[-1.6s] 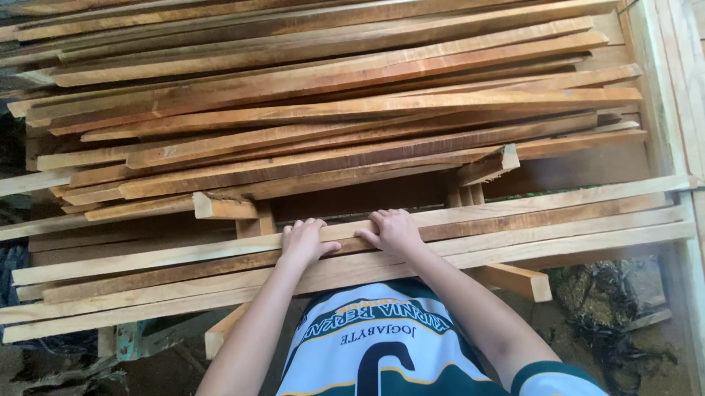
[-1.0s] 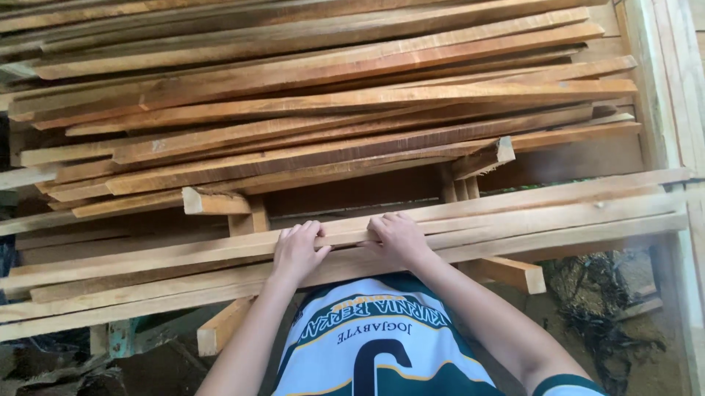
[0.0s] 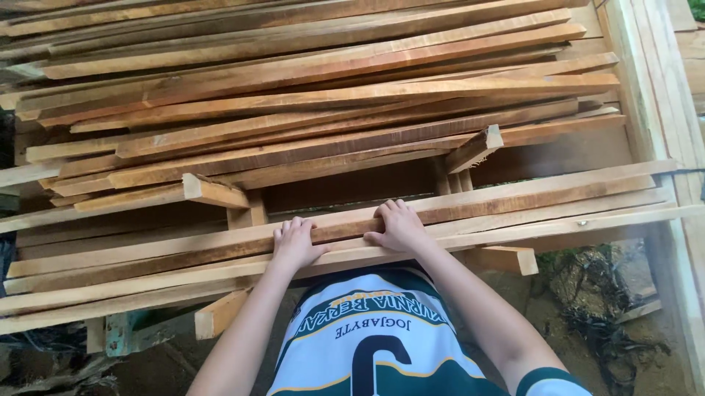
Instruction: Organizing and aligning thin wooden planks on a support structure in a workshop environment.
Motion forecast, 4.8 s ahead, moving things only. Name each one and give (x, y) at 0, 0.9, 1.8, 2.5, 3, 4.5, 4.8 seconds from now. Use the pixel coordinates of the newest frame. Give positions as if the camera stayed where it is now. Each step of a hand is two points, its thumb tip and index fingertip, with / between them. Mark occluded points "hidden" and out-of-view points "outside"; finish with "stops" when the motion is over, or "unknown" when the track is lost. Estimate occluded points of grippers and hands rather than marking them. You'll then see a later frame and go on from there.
reddish-brown wooden plank: (347, 231) (349, 242) (340, 263) (340, 263) (340, 263) (344, 259) (339, 220)
bundle of pale wooden planks: (350, 253) (349, 259) (346, 242) (341, 236) (338, 237) (337, 247) (337, 247)
left hand: (328, 249)/(313, 229) (329, 276)/(324, 265) (344, 251)/(328, 256) (324, 237)/(320, 230) (329, 250)/(316, 232) (326, 275)/(330, 258) (317, 230)/(322, 213)
right hand: (367, 237)/(379, 219) (366, 249)/(367, 233) (373, 260)/(371, 240) (363, 240)/(362, 221) (360, 236)/(361, 222) (389, 263)/(390, 247) (380, 224)/(381, 209)

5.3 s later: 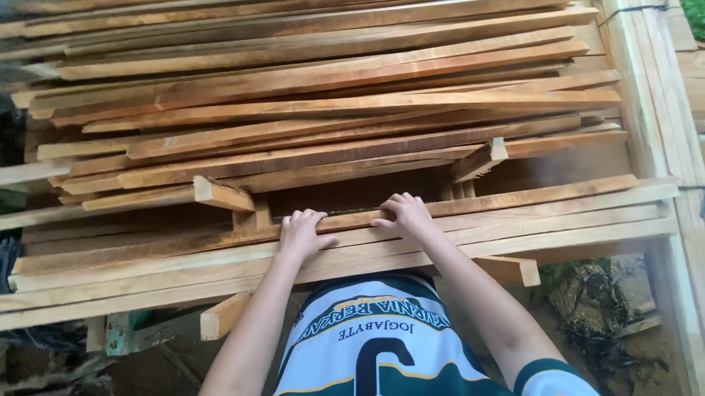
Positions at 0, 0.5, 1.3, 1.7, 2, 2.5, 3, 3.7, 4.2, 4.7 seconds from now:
right hand: (375, 224)/(380, 209) (377, 227)/(384, 212) (370, 235)/(373, 213) (369, 230)/(375, 216) (367, 227)/(373, 218) (368, 229)/(372, 214) (358, 230)/(363, 214) (357, 221)/(368, 215) (352, 205)/(383, 219) (360, 213)/(375, 219)

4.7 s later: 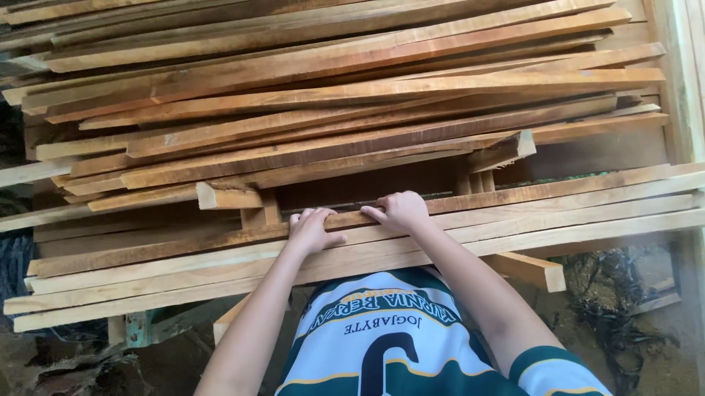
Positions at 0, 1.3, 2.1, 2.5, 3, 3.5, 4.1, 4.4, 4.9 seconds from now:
bundle of pale wooden planks: (358, 251) (358, 251) (358, 251) (358, 251) (358, 251) (368, 251) (375, 251) stops
left hand: (346, 239)/(335, 217) (328, 278)/(319, 225) (324, 273)/(319, 224) (315, 274)/(322, 227) (321, 274)/(322, 226) (302, 286)/(315, 295) (307, 262)/(320, 257) (306, 262)/(317, 256) (306, 260)/(313, 256)
right hand: (366, 210)/(382, 214) (418, 250)/(425, 227) (415, 250)/(426, 225) (419, 239)/(426, 224) (420, 240)/(426, 229) (464, 260)/(456, 273) (458, 248)/(443, 253) (455, 245)/(442, 246) (457, 242)/(446, 241)

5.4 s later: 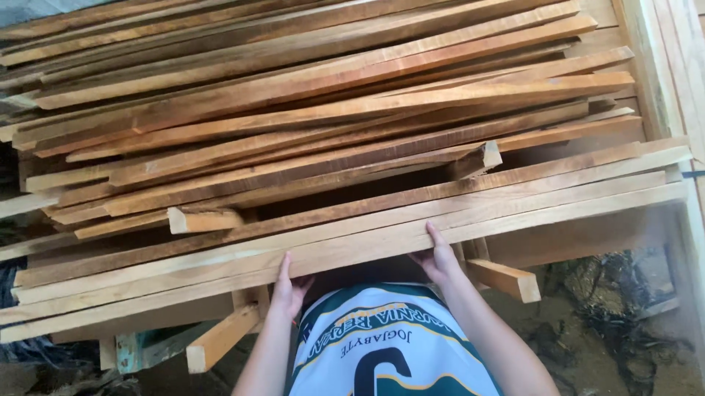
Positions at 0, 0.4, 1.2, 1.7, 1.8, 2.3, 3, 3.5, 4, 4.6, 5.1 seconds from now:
left hand: (287, 249)/(294, 256) (327, 290)/(325, 291) (343, 270)/(303, 227) (345, 267)/(301, 225) (347, 264)/(305, 221) (420, 224)/(379, 194) (422, 231)/(376, 199) (460, 207)/(419, 188) (483, 243)/(467, 187) (465, 241)/(469, 188) (468, 242)/(465, 188)
right hand: (429, 217)/(428, 229) (417, 257)/(421, 265) (377, 251)/(406, 211) (381, 246)/(413, 205) (387, 239)/(407, 203) (515, 209)/(540, 189) (533, 236)/(544, 203) (598, 206)/(599, 197) (629, 206)/(619, 203) (630, 205)/(617, 204) (631, 192)/(627, 185)

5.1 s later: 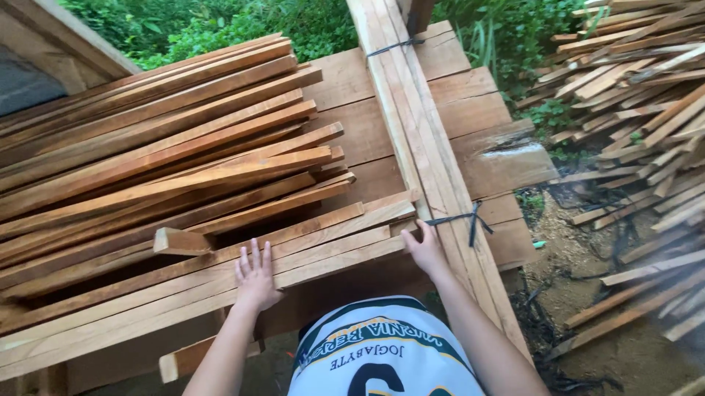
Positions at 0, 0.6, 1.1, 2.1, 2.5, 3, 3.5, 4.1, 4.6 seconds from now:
bundle of pale wooden planks: (156, 305) (159, 309) (154, 308) (149, 308) (145, 313) (139, 318) (144, 317) (140, 322) (133, 325)
right hand: (402, 231)/(416, 222) (402, 213)/(422, 207) (379, 213)/(404, 208) (370, 211)/(382, 217) (371, 210)/(375, 218) (412, 208)/(415, 213) (375, 209)/(382, 214) (337, 230)/(352, 218) (361, 209)/(361, 217)

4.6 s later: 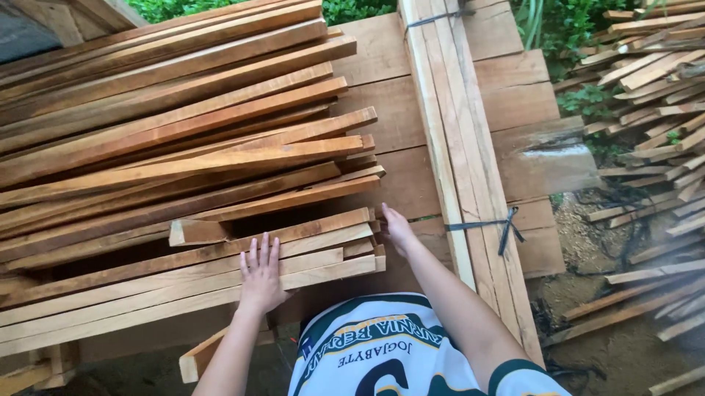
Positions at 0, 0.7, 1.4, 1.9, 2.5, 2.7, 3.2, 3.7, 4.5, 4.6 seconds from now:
right hand: (383, 201)/(381, 206) (371, 223)/(371, 222) (377, 223)/(376, 221) (385, 220)/(386, 216) (400, 185)/(382, 188) (406, 187)/(382, 190) (377, 241)/(373, 244) (390, 234)/(388, 235) (387, 205)/(386, 204) (395, 208)/(394, 209)

